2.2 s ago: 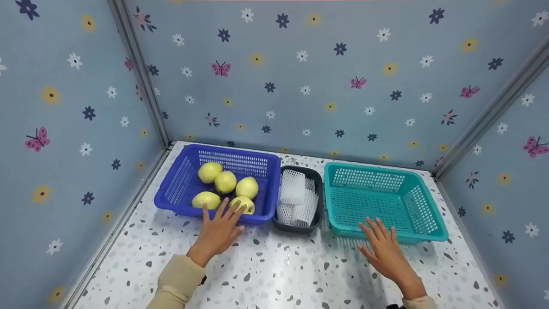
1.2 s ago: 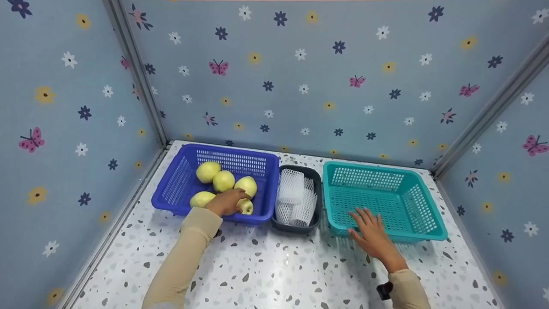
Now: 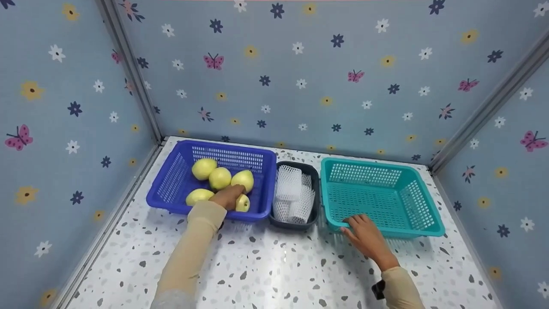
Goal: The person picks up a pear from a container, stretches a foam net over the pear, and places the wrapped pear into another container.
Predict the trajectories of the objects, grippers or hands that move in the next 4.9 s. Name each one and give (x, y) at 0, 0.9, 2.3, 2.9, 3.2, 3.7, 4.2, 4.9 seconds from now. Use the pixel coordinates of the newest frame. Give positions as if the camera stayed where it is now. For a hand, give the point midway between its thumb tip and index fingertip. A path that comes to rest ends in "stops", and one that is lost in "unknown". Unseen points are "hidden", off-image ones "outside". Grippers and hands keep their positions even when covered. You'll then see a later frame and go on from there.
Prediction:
yellow pear: (241, 203) (239, 197) (286, 215) (297, 233) (298, 238) (300, 236) (299, 237) (296, 243)
left hand: (236, 194) (234, 192) (280, 209) (293, 229) (294, 235) (291, 237) (290, 226) (292, 239)
right hand: (334, 222) (335, 221) (308, 207) (297, 212) (293, 219) (296, 217) (298, 224) (293, 236)

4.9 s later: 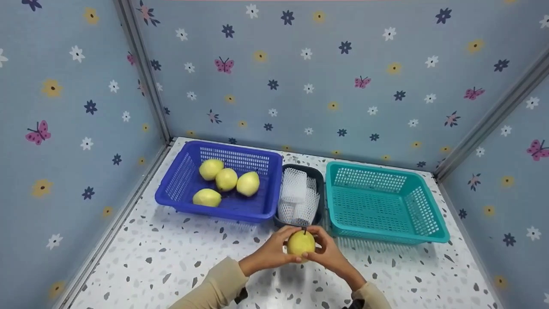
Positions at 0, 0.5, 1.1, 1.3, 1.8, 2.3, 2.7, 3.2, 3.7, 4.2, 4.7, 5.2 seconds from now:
yellow pear: (301, 244) (298, 249) (295, 254) (295, 255) (295, 257) (294, 257) stops
left hand: (296, 239) (292, 245) (292, 250) (292, 251) (291, 252) (291, 253) stops
right hand: (298, 237) (293, 243) (290, 249) (290, 250) (290, 251) (290, 252) (290, 253) (289, 253) (290, 253) (295, 229) (297, 201) (291, 190)

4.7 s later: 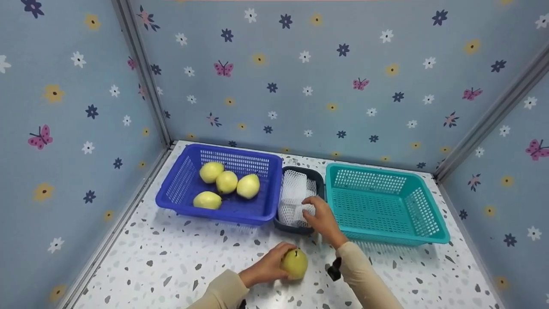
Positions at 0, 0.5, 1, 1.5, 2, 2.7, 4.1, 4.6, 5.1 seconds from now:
white foam net sleeve: (294, 187) (294, 187) (297, 187) (297, 188) (299, 194) (301, 217) (307, 233) stops
left hand: (288, 259) (288, 258) (289, 259) (289, 260) (290, 260) (290, 258) (284, 234) (284, 228) (278, 222)
right hand: (297, 203) (291, 192) (297, 191) (301, 181) (309, 186) (312, 207) (319, 224) (321, 224) (317, 230)

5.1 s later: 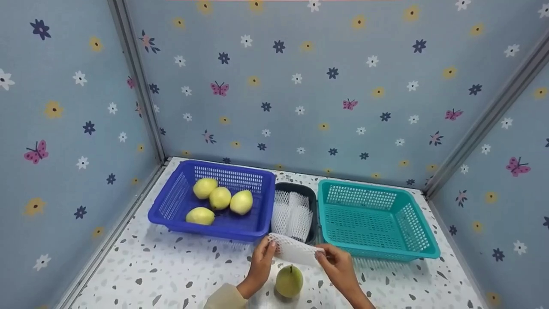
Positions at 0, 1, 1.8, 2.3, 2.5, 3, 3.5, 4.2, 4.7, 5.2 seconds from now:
yellow pear: (289, 282) (289, 282) (289, 282) (289, 282) (290, 282) (290, 283) (289, 284) (291, 278) (294, 271) (296, 268)
white foam net sleeve: (296, 251) (301, 262) (292, 263) (291, 273) (291, 275) (290, 280) (289, 281) (292, 276) (294, 267) (296, 265)
left hand: (271, 237) (285, 242) (276, 248) (275, 256) (274, 258) (272, 262) (271, 268) (271, 261) (271, 254) (270, 251)

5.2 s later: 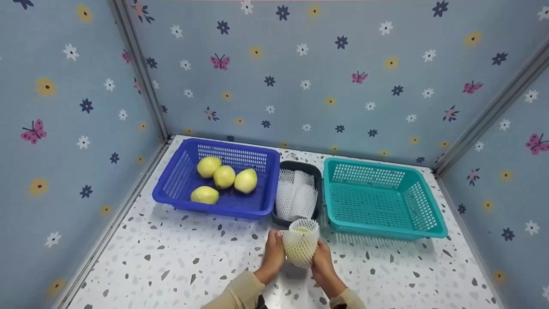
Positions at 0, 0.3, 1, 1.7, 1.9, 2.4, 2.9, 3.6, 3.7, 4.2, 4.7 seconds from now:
yellow pear: (300, 246) (300, 246) (293, 242) (296, 238) (300, 234) (323, 218) (352, 193) (355, 177) (353, 177) (352, 185) (347, 189)
white foam net sleeve: (300, 243) (301, 244) (293, 238) (295, 234) (299, 229) (321, 213) (349, 188) (351, 174) (349, 174) (348, 183) (342, 187)
left hand: (275, 229) (276, 230) (271, 227) (279, 233) (281, 235) (266, 213) (259, 205) stops
right hand: (302, 233) (301, 233) (292, 234) (289, 231) (294, 228) (314, 212) (343, 188) (351, 174) (351, 175) (348, 181) (344, 187)

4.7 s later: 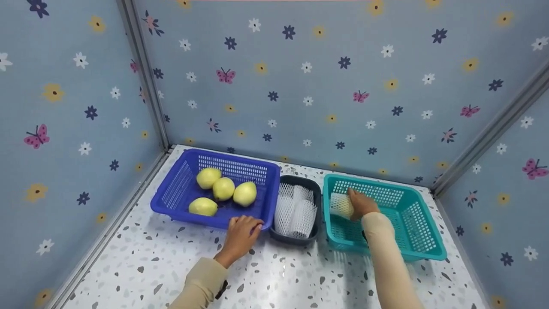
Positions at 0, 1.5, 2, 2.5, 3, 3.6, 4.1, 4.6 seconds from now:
left hand: (257, 220) (257, 219) (257, 219) (257, 219) (252, 213) (213, 193) (205, 199) (206, 203)
right hand: (343, 204) (332, 215) (325, 231) stops

